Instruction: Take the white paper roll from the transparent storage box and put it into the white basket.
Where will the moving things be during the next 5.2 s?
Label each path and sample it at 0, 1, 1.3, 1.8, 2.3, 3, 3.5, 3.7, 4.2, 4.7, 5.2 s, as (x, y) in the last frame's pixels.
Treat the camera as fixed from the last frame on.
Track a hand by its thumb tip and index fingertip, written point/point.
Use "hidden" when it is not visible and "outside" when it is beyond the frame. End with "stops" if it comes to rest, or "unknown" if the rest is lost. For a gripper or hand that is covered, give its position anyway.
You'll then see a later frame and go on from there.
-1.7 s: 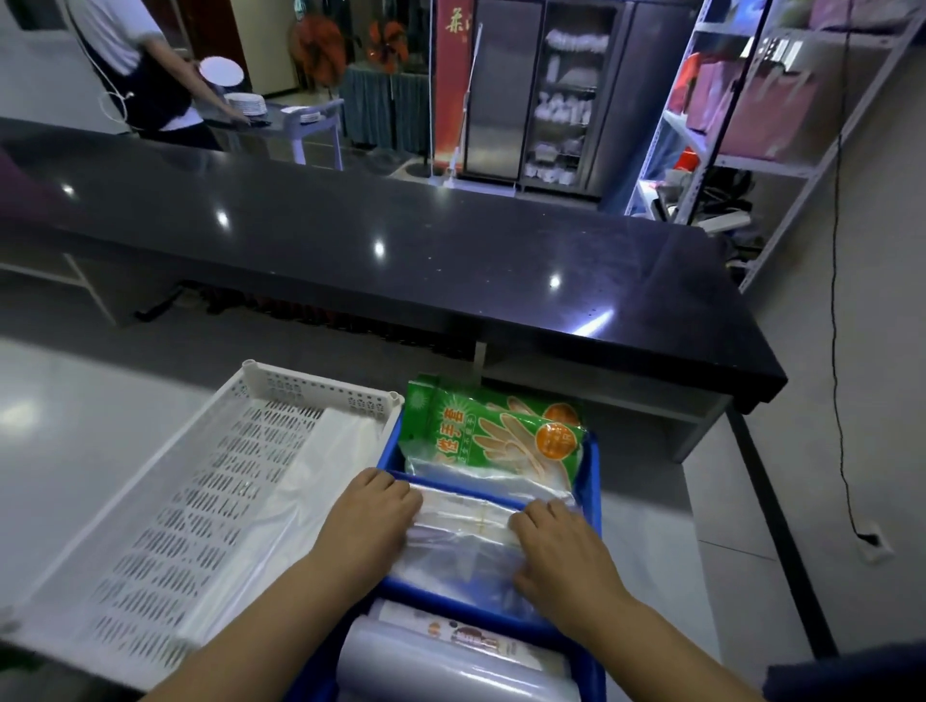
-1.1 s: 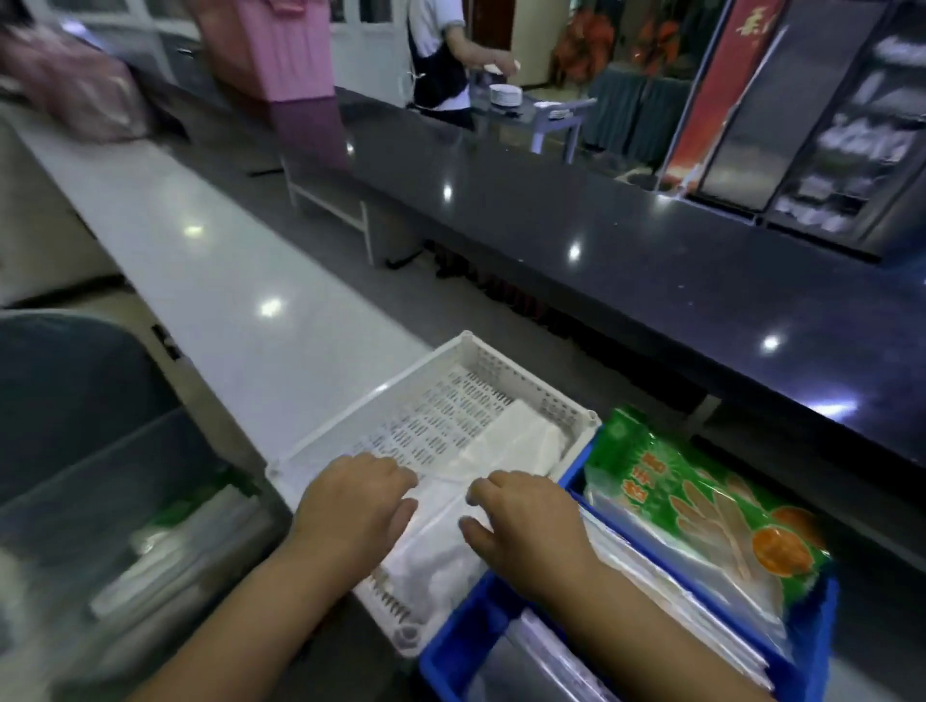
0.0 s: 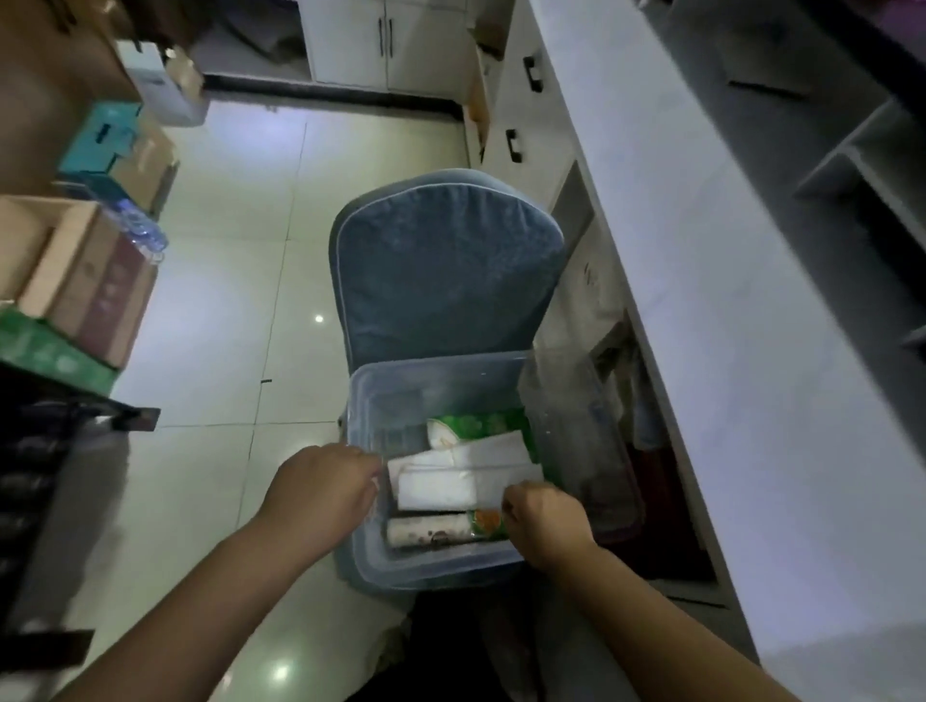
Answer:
wide white banded bundle of bags: (466, 489) (468, 485) (443, 463) (386, 419) (354, 384) (359, 385) (364, 387) (420, 397) (878, 629) outside outside
narrow white banded bundle of bags: (460, 457) (460, 457) (460, 457) (460, 457) (460, 459) (470, 456) (513, 397) (596, 431) outside outside outside
left hand: (372, 480)/(375, 483) (376, 459)/(379, 448) (381, 445)/(381, 430) (385, 375)/(371, 384) (370, 352)/(345, 360) (370, 353)/(351, 352) (369, 332)/(354, 341) (432, 329)/(412, 341) outside outside outside
right hand: (508, 510)/(516, 514) (458, 481)/(458, 469) (448, 460)/(454, 457) (399, 427)/(403, 422) (452, 457)/(449, 432) (469, 447)/(463, 440) (513, 408)/(524, 410) (591, 430)/(606, 438) outside outside outside

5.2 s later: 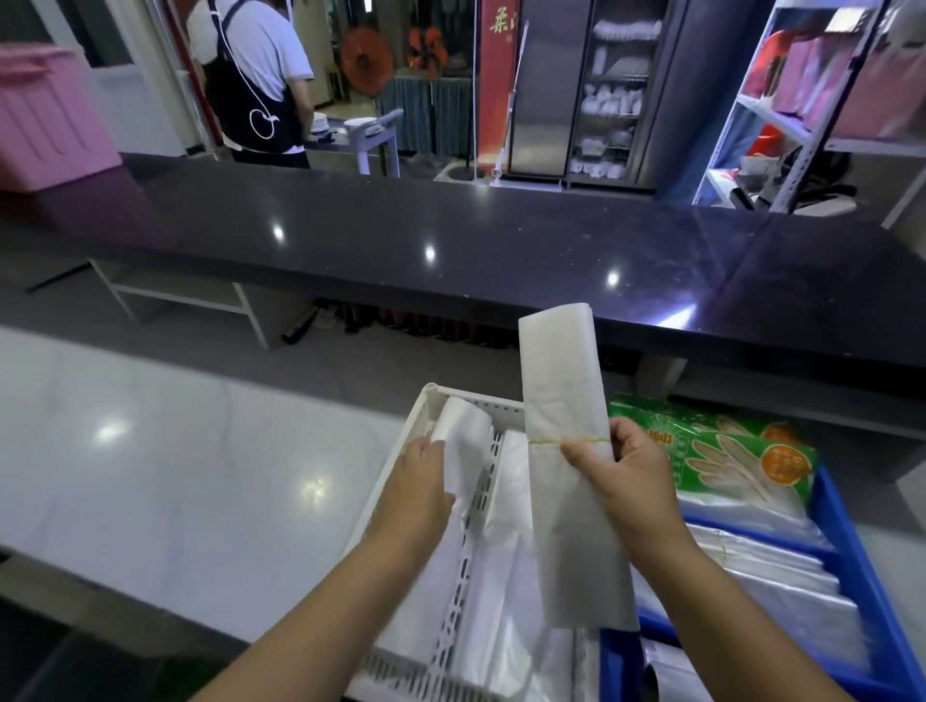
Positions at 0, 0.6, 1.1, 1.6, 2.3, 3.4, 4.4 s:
wide white banded bundle of bags: (434, 528) (416, 523) stops
narrow white banded bundle of bags: (574, 463) (602, 458) (648, 477) (603, 467) (455, 534) stops
loose stack of white plastic bags: (514, 564) (521, 562) (531, 560) (509, 532) (356, 439) (526, 578) (511, 563)
left hand: (447, 488)/(438, 439) (507, 548)/(483, 514) (524, 542)/(509, 508) (494, 515)/(494, 509) (348, 431)/(336, 432) (541, 576)/(542, 509) (166, 671)/(169, 641)
right hand: (563, 440)/(575, 432) (594, 431)/(611, 427) (641, 452)/(657, 443) (589, 440)/(606, 436) (455, 506)/(490, 480) (581, 529)/(566, 517) (275, 669)/(288, 664)

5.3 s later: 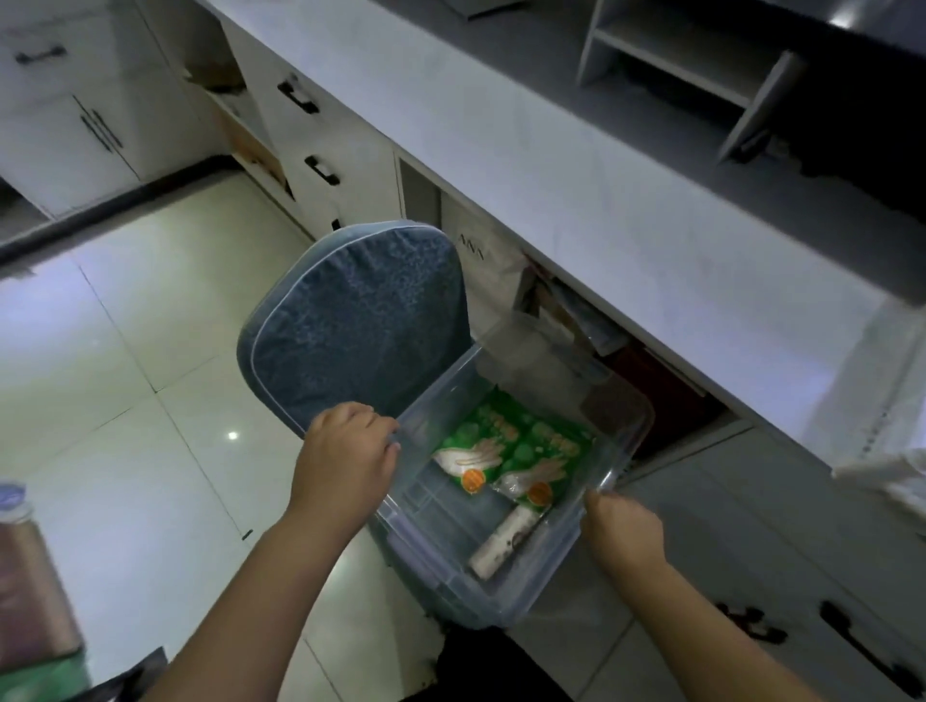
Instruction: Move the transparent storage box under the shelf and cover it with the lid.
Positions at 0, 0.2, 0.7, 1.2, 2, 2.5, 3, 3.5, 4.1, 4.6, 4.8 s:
transparent storage box: (509, 466) (509, 453) (499, 426) (493, 452) outside outside outside hidden outside outside outside
left hand: (389, 452)/(391, 436) (403, 422)/(406, 412) (428, 400)/(435, 379) (429, 403)/(425, 396) outside outside outside outside outside outside outside
right hand: (588, 513)/(585, 514) (596, 506)/(589, 498) (573, 505)/(585, 512) (557, 540)/(565, 545) outside outside outside unknown

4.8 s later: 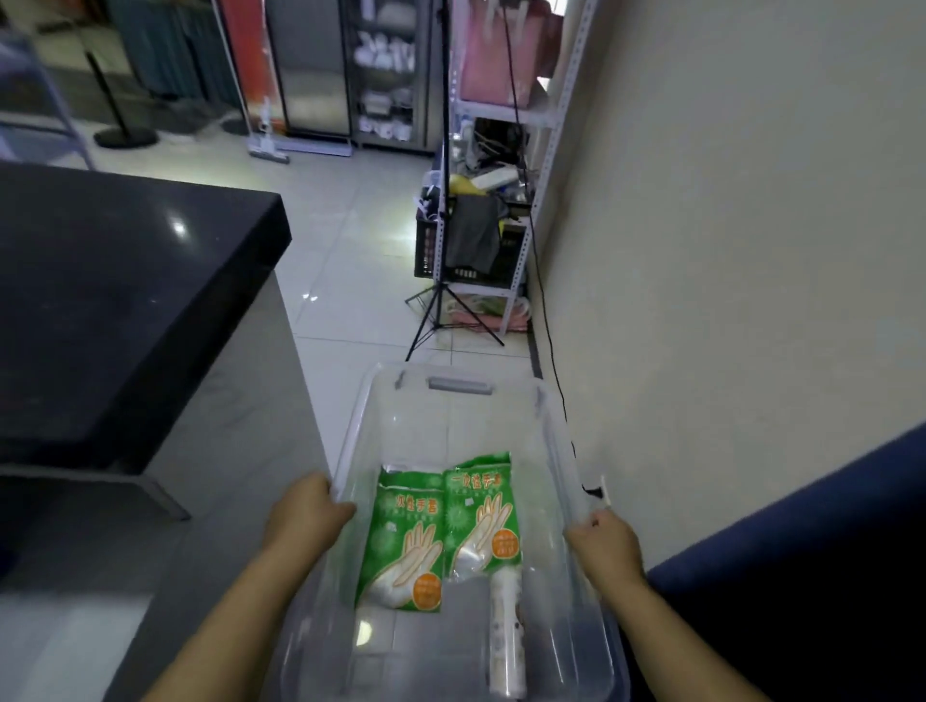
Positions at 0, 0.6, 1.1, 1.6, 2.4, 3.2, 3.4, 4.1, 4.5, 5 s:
transparent storage box: (453, 547) (441, 372) (418, 277) (367, 227) (284, 166) (313, 126) (321, 122) (359, 141) (373, 180) (384, 212)
left hand: (348, 508)/(333, 509) (362, 350)/(354, 344) (349, 260)/(343, 256) (312, 214)/(304, 213) (228, 149)/(223, 143) (270, 102)/(267, 100) (283, 98)/(279, 97) (333, 123)/(330, 123) (351, 166)/(348, 166) (362, 202)/(358, 202)
right hand: (571, 534)/(582, 540) (515, 348)/(523, 346) (472, 254)/(477, 254) (408, 200)/(412, 195) (326, 148)/(330, 147) (344, 115)/(345, 116) (349, 113)/(349, 113) (384, 138)/(384, 134) (397, 179)/(398, 177) (407, 208)/(409, 210)

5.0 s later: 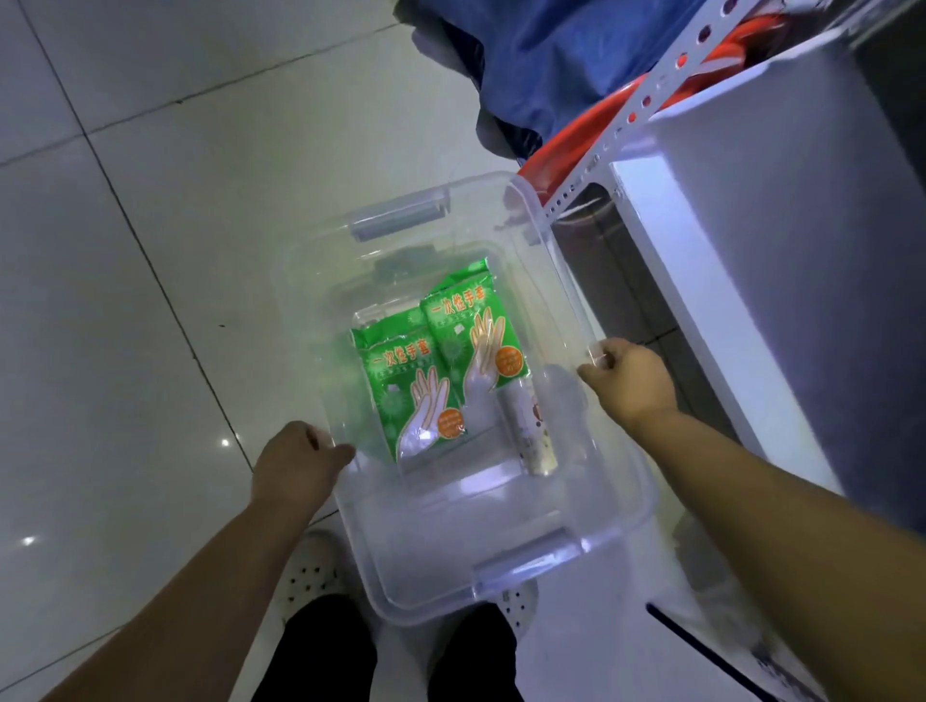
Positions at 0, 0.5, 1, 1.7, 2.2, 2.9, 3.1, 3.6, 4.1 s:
transparent storage box: (456, 394) (472, 376) stops
transparent box lid: outside outside outside outside (747, 443) (556, 360) (532, 345) (459, 341) (452, 341)
left hand: (346, 447)/(329, 458) (358, 444)/(323, 417) (657, 406)/(680, 373) (817, 606)/(816, 565) (782, 465)/(671, 401) (443, 401)/(406, 379) (425, 405)/(403, 404) (343, 412)/(323, 413) (357, 432)/(356, 445)
right hand: (584, 366)/(589, 360) (603, 358)/(598, 350) outside outside outside (455, 597)/(491, 574) (437, 606)/(480, 572) (496, 543)/(516, 526) (524, 509)/(535, 516)

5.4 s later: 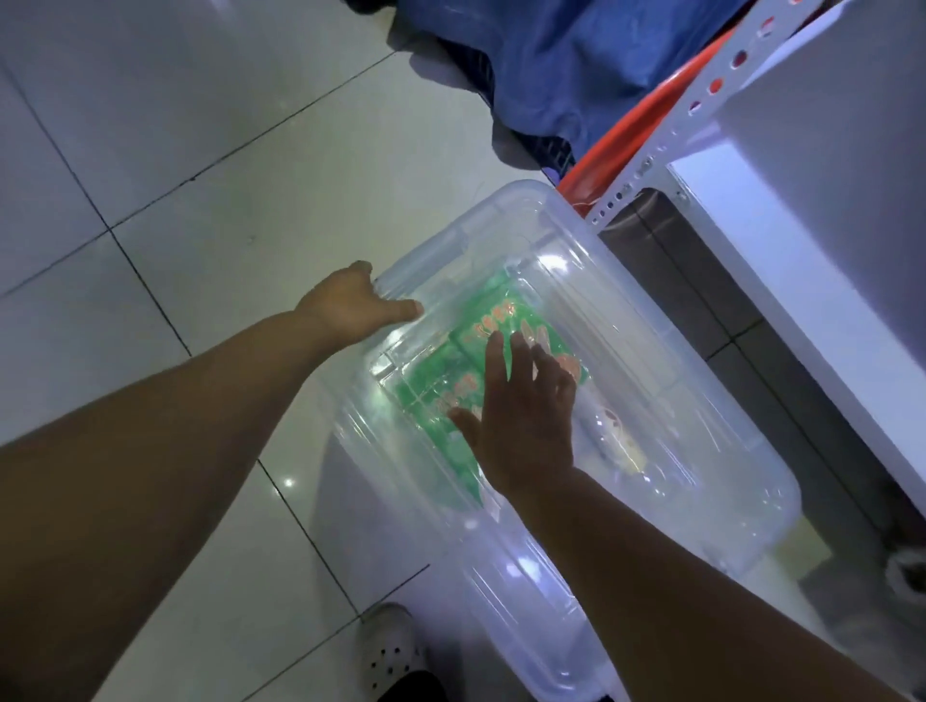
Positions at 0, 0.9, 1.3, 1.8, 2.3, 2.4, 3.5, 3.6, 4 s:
transparent storage box: (547, 441) (547, 441) (547, 441) (543, 467) (693, 683) outside outside outside outside
transparent box lid: (557, 441) (579, 450) (585, 458) (537, 462) (659, 645) outside outside outside outside
left hand: (423, 303)/(376, 280) (403, 301)/(385, 289) (410, 300)/(426, 261) (458, 555)/(419, 549) (468, 701)/outside outside outside/(902, 355) outside outside
right hand: (453, 412)/(501, 338) (508, 428)/(504, 339) (525, 442)/(513, 351) (704, 438)/(727, 409) outside outside outside outside outside

